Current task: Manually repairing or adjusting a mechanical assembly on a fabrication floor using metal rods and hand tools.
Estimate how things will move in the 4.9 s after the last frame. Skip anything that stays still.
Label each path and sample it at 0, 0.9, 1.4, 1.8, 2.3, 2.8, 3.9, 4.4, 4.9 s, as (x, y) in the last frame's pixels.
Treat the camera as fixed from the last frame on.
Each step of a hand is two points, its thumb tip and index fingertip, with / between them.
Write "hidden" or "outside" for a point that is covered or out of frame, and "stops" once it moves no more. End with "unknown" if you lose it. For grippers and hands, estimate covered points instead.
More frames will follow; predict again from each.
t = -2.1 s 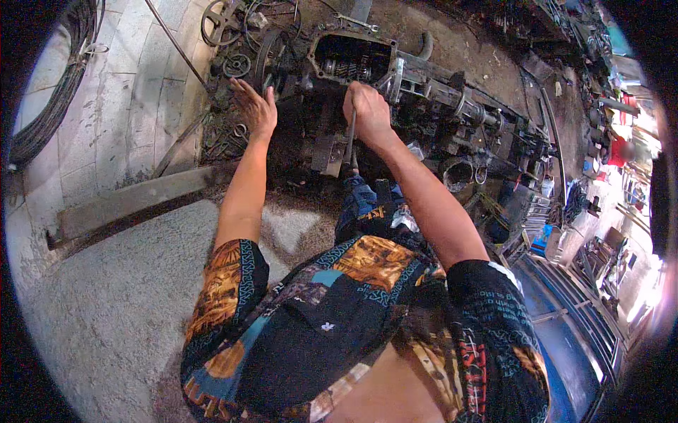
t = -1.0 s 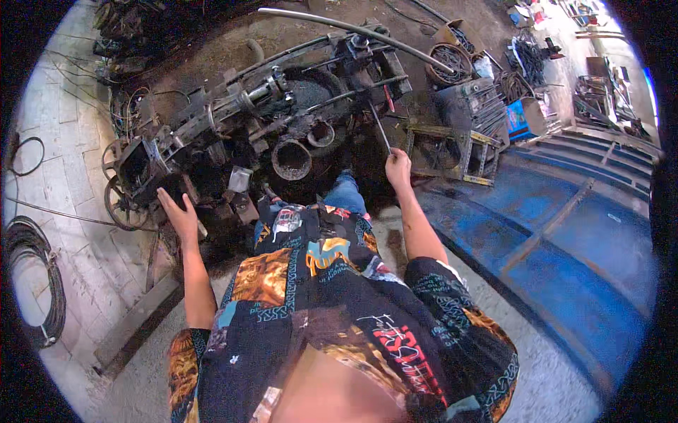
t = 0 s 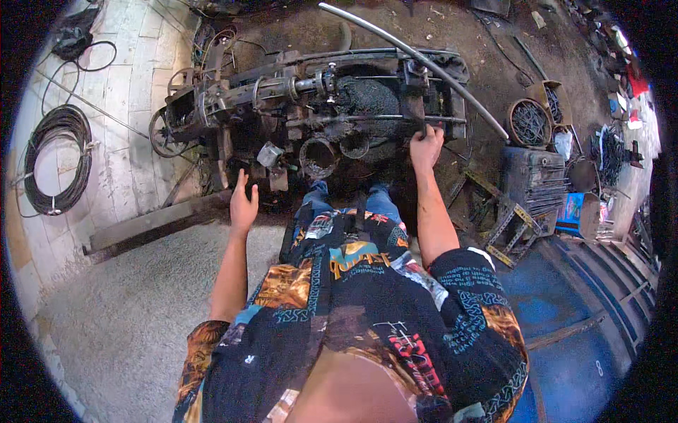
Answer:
long silver handle bar: (426, 60) (426, 60) (442, 70) (441, 68) (450, 70) (453, 69) (445, 84) (468, 97) (464, 96)
green switch lever: hidden hidden (293, 175) (275, 185) (274, 178) (279, 187) stops
dark sliding vise carriage: (415, 82) (415, 82) (419, 81) (416, 81) (424, 82) (428, 83) (414, 86) (424, 96) (423, 96)
left hand: (254, 186)/(240, 168) (269, 168)/(287, 171) (289, 178)/(293, 168) (257, 194)/(263, 193) (266, 175)/(271, 171) (253, 109)/(241, 94) unknown
right hand: (419, 132)/(427, 127) (426, 86)/(448, 72) (442, 90)/(439, 80) (447, 68)/(442, 64) (444, 71)/(442, 61) (445, 77)/(443, 75) (423, 71)/(419, 62) (433, 90)/(442, 86) (436, 87)/(438, 77)

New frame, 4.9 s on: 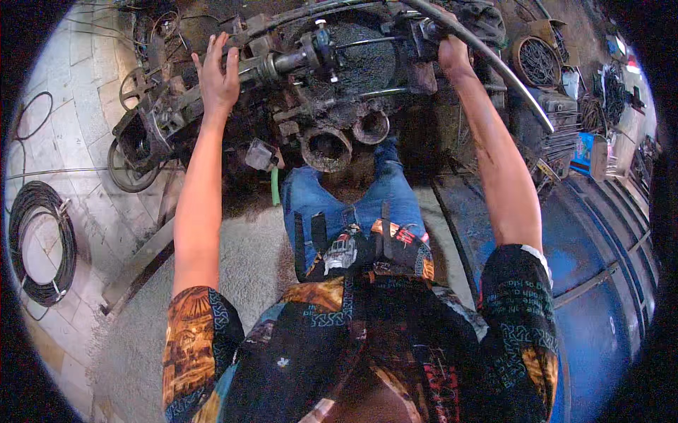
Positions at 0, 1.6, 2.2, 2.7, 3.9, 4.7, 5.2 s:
long silver handle bar: (480, 47) (448, 40) (444, 36) (441, 37) (423, 33) (399, 22) (393, 30)
green switch lever: (275, 186) (275, 186) (275, 186) (275, 186) (275, 186) (275, 186) (257, 183)
dark sliding vise carriage: (423, 45) (404, 43) (403, 41) (400, 43) (391, 41) (383, 54) (382, 62)
left hand: (235, 51)/(226, 33) (224, 56)/(213, 40) (223, 55)/(211, 40) (222, 55)/(208, 41) (220, 57)/(205, 44) (211, 81)/(190, 70) (258, 184)/(255, 177)
right hand: (436, 33)/(435, 20) (418, 18)/(406, 12) (416, 21)/(403, 13) (413, 17)/(400, 10) (400, 20)/(391, 8) (381, 26)/(397, 7) (367, 28)/(389, 23)

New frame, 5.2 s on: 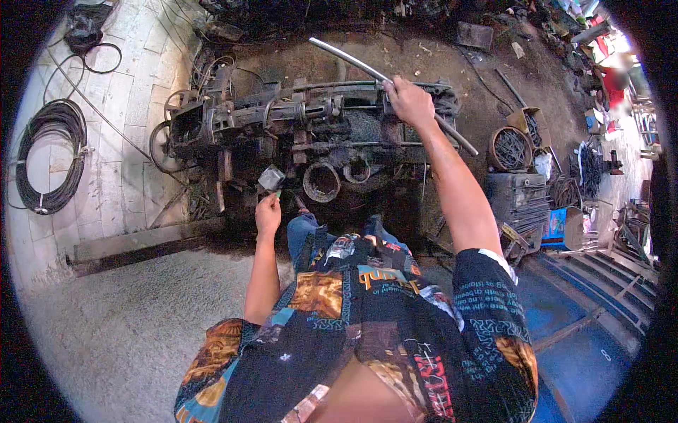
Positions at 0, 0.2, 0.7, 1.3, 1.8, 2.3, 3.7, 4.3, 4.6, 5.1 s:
left hand: (277, 198)/(275, 193) (277, 202)/(275, 197) (277, 209)/(274, 203) (277, 212)/(274, 204) stops

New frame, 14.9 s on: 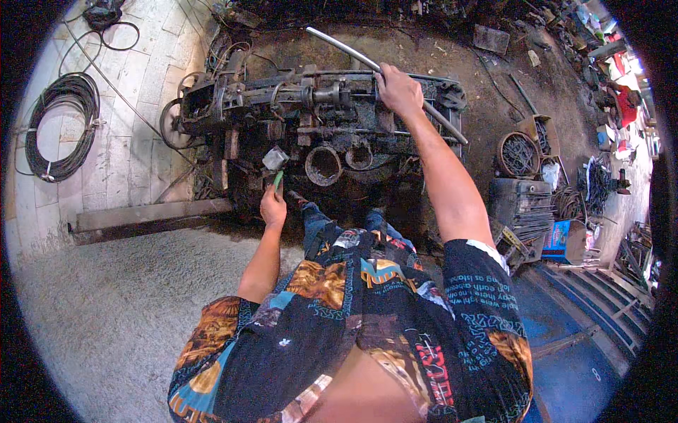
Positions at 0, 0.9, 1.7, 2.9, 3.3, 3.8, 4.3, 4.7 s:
left hand: (276, 193)/(272, 185) (277, 194)/(274, 185) (277, 193)/(273, 186) (278, 195)/(275, 186) (279, 194)/(275, 186) (280, 195)/(275, 186) (284, 190)/(274, 182) (292, 194)/(271, 183)

